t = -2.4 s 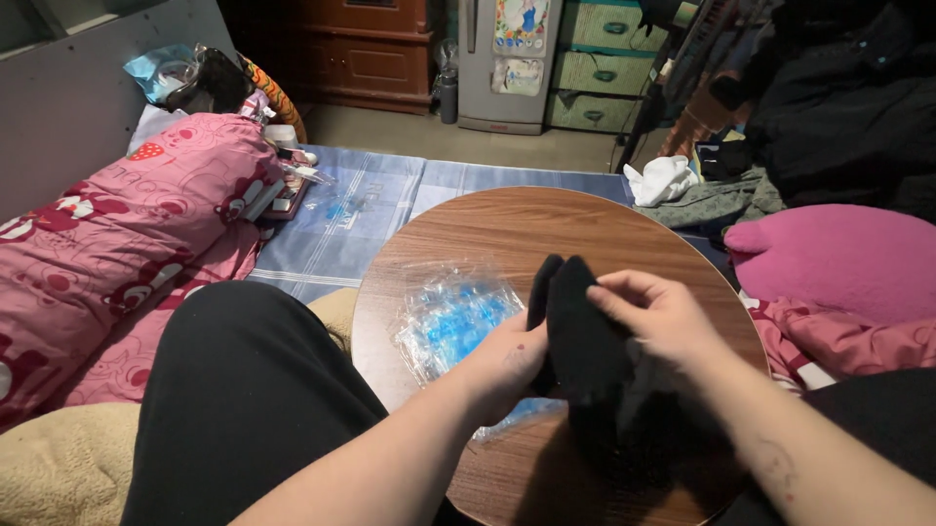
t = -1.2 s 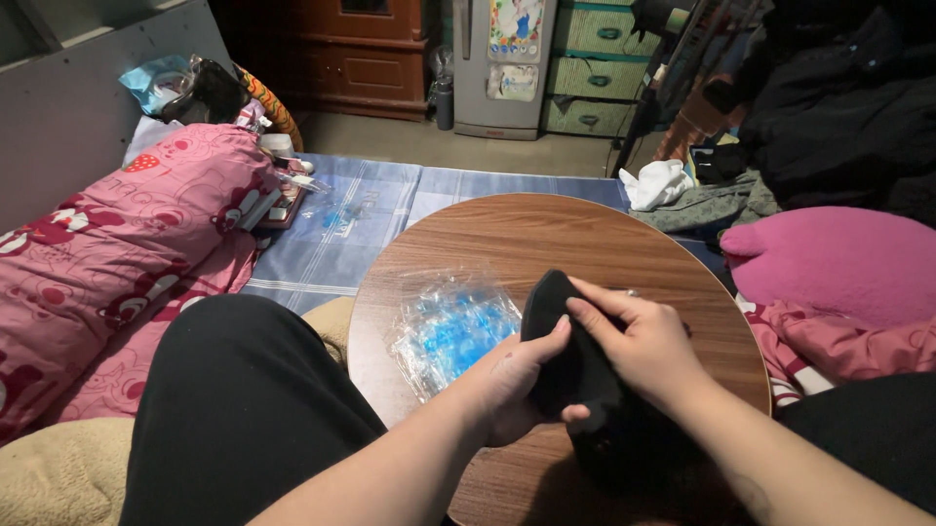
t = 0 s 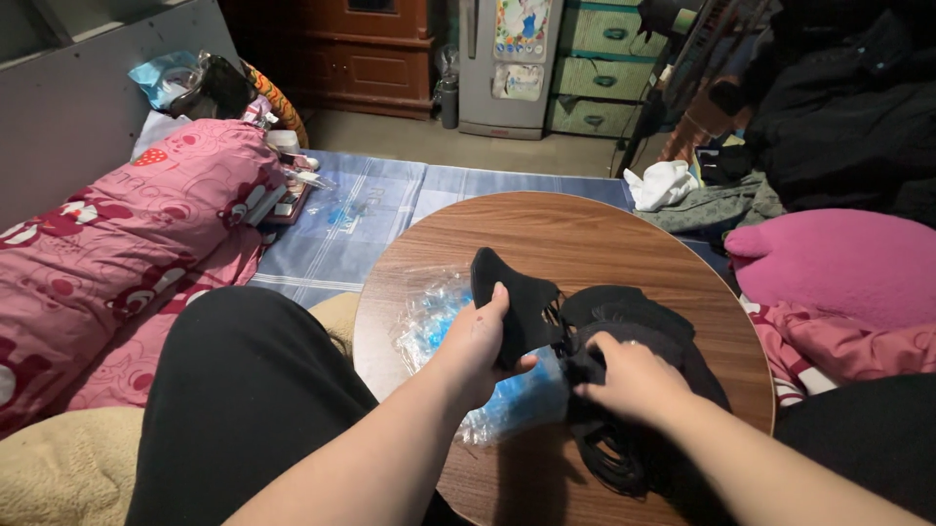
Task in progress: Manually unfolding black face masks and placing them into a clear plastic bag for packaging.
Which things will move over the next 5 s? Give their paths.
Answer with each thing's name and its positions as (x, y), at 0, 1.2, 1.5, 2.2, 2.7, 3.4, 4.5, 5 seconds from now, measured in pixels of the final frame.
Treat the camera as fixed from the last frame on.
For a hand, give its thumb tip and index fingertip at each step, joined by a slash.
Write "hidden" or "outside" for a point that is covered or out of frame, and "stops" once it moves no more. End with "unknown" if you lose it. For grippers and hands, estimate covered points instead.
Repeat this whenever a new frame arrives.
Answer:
stack of black face masks: (515, 307) (518, 310) (498, 302) (548, 339) (571, 348) (553, 336) (513, 316) (515, 318)
black face mask: (617, 358) (611, 365) (620, 360) (587, 341) (586, 352) hidden hidden hidden
left hand: (499, 280)/(513, 303) (502, 285)/(512, 307) (480, 278)/(488, 297) (539, 284)/(594, 331) (567, 294)/(603, 345) (550, 310)/(566, 340) (504, 290)/(508, 312) (508, 295)/(512, 317)
right hand: (584, 387)/(591, 349) (576, 375)/(611, 367) (613, 323)/(624, 275) (585, 302)/(589, 296) (579, 307)/(586, 302) (584, 314)/(572, 296) (568, 409)/(589, 367) (572, 399)/(592, 374)

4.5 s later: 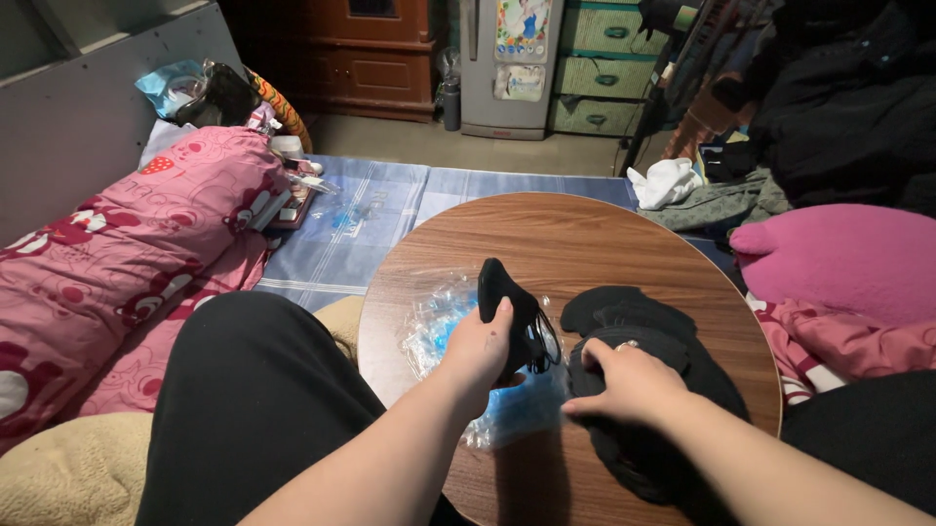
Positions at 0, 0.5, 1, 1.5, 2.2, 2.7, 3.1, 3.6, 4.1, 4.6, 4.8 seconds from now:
stack of black face masks: (513, 317) (516, 320) (516, 320) (504, 311) (554, 350) (571, 360) (553, 337) (560, 338) (564, 340) (566, 347) (574, 344)
black face mask: (632, 358) (632, 358) (632, 358) (620, 360) (593, 357) (591, 360) hidden hidden hidden hidden hidden
left hand: (504, 292)/(509, 313) (508, 297)/(513, 319) (509, 296)/(514, 320) (496, 291)/(500, 308) (564, 311)/(579, 350) (580, 333)/(595, 364) (562, 323)/(574, 333) (582, 366)/(575, 362) (581, 361)/(574, 354) (584, 362)/(579, 366) (590, 366)/(585, 363)
right hand: (570, 410)/(590, 369) (574, 401)/(594, 375) (570, 403)/(598, 385) (593, 340)/(592, 296) (592, 306)/(598, 292) (589, 293)/(592, 273) (581, 320)/(564, 283) (566, 307)/(568, 259) (559, 306)/(556, 290) (560, 294)/(565, 289) (585, 285)/(581, 269)

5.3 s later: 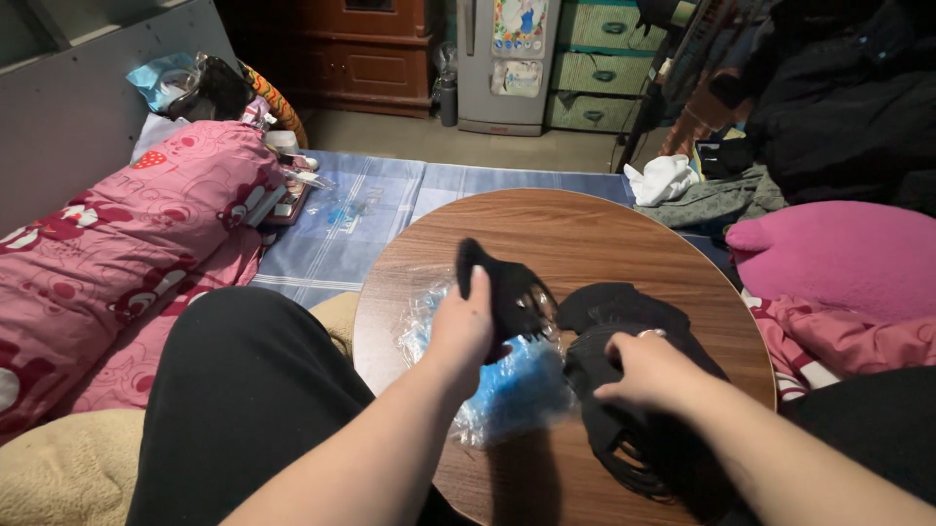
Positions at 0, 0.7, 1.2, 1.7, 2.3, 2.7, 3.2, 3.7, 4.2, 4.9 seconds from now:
stack of black face masks: (503, 295) (509, 301) (515, 306) (512, 305) (533, 317) (551, 334) (565, 338) (557, 339) (541, 309) (522, 310)
black face mask: hidden (638, 354) (638, 354) (630, 362) (588, 349) (584, 349) (576, 343) hidden hidden hidden
left hand: (478, 268)/(493, 294) (482, 277)/(504, 293) (488, 281)/(510, 300) (485, 278)/(507, 299) (545, 281)/(552, 315) (557, 283)/(593, 330) (579, 321)/(588, 343) (571, 324)/(576, 349) (533, 282)/(539, 309) (504, 288)/(519, 303)
right hand: (595, 394)/(611, 355) (574, 402)/(591, 354) (566, 410)/(586, 366) (614, 404)/(606, 369) (588, 309)/(588, 294) (577, 314)/(589, 289) (574, 291)/(584, 279) (559, 310)/(546, 262) (599, 311)/(598, 295) (579, 405)/(590, 368)

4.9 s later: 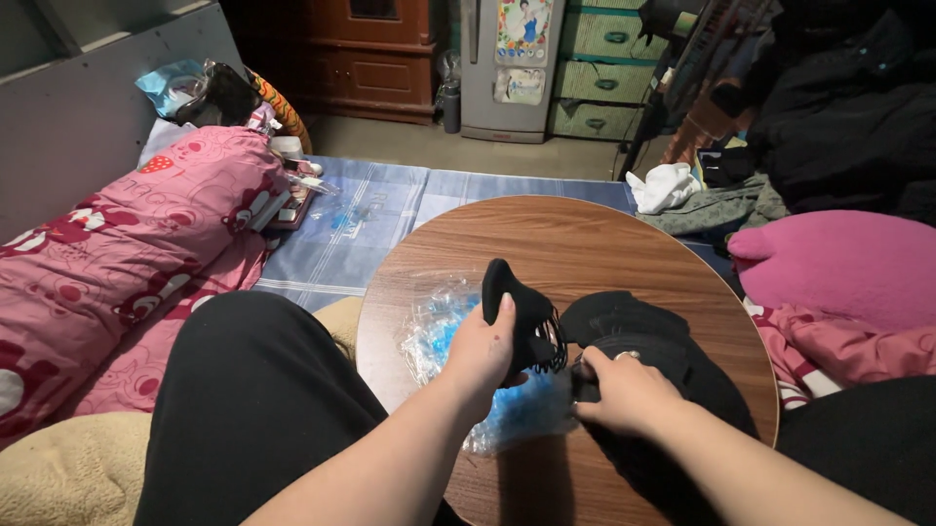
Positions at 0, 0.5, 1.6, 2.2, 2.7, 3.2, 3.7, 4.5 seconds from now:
stack of black face masks: (524, 319) (528, 323) (525, 321) (515, 321) (543, 337) (568, 352) (553, 337) (525, 326)
black face mask: (638, 362) (638, 362) (636, 364) (591, 297) (582, 350) (580, 355) hidden hidden
left hand: (505, 296)/(520, 311) (510, 302)/(525, 316) (507, 299)/(523, 314) (502, 292)/(508, 313) (525, 268)/(571, 311) (576, 328)/(587, 345) (551, 323)/(559, 338) (518, 307)/(513, 322)
right hand: (580, 413)/(591, 377) (571, 401)/(589, 375) (585, 389)/(585, 389) (614, 271)/(610, 267) (580, 305)/(588, 286) (576, 309)/(585, 307) (600, 298)/(582, 298) (592, 405)/(588, 370)

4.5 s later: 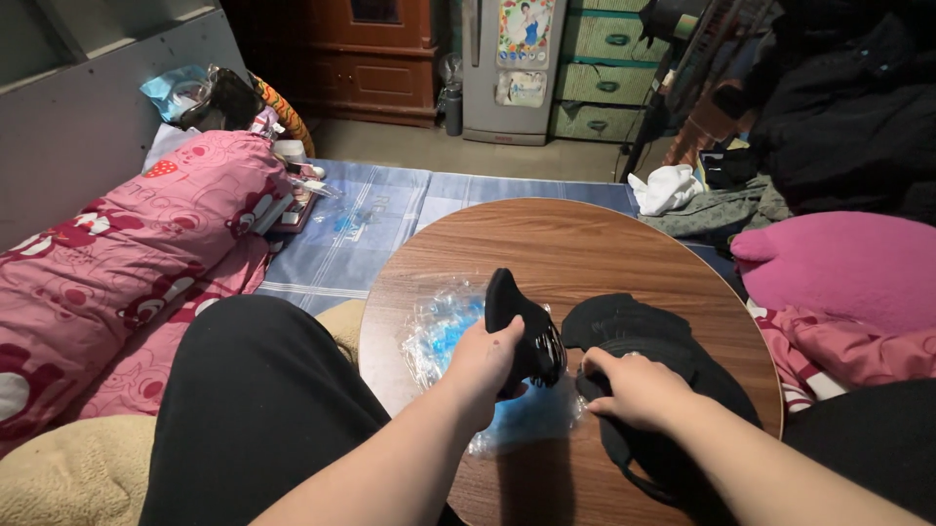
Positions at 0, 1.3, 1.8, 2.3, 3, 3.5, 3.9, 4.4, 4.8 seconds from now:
stack of black face masks: (525, 329) (516, 327) (539, 331) (546, 336) (552, 348) (559, 357) (542, 328) (508, 316) (512, 321)
black face mask: (636, 368) (643, 363) (613, 306) (573, 346) (563, 352) hidden hidden hidden hidden
left hand: (518, 310)/(513, 325) (511, 305)/(510, 322) (541, 304)/(540, 324) (513, 274)/(582, 312) (569, 316)/(585, 347) (577, 339)/(583, 365) (542, 298)/(544, 331) (492, 284)/(503, 314) (497, 289)/(506, 321)
right hand: (592, 407)/(588, 372) (611, 339)/(615, 301) (622, 279)/(617, 262) (578, 305)/(580, 301) (575, 315)/(564, 296) (565, 319)/(547, 292) (602, 312)/(600, 305) (597, 403)/(597, 366) (588, 406)/(595, 367)

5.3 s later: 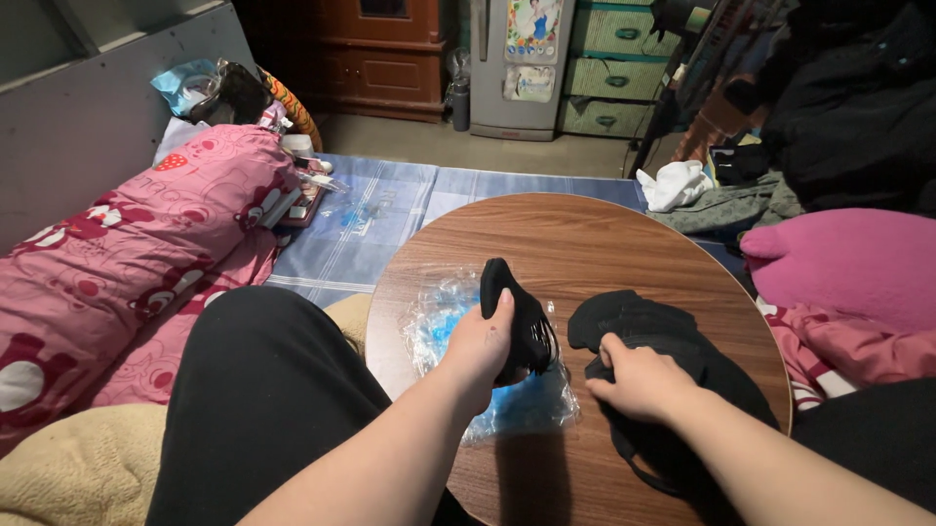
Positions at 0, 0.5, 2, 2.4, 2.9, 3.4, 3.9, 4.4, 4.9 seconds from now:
stack of black face masks: (518, 319) (530, 313) (594, 346) (580, 345) (584, 351) (596, 341) (631, 385) (606, 344) (574, 355)
clear plastic bag: hidden (485, 358) (496, 357) (504, 365) (535, 372) (528, 321) (539, 296) (489, 281) (528, 305)
left hand: (503, 285)/(512, 318) (523, 280)/(527, 312) (471, 376)/(474, 378) (530, 368)/(524, 363) (547, 373)/(540, 362) (518, 268)/(521, 293) (482, 263)/(514, 271) (444, 239)/(464, 241) (536, 302)/(545, 311)
right hand: (593, 387)/(610, 369) (596, 346)/(611, 335) (611, 306)/(591, 328) (595, 305)/(570, 327) (602, 306)/(586, 324) (600, 298)/(589, 301) (607, 338)/(609, 339) (612, 309)/(612, 314) (575, 343)/(559, 298)

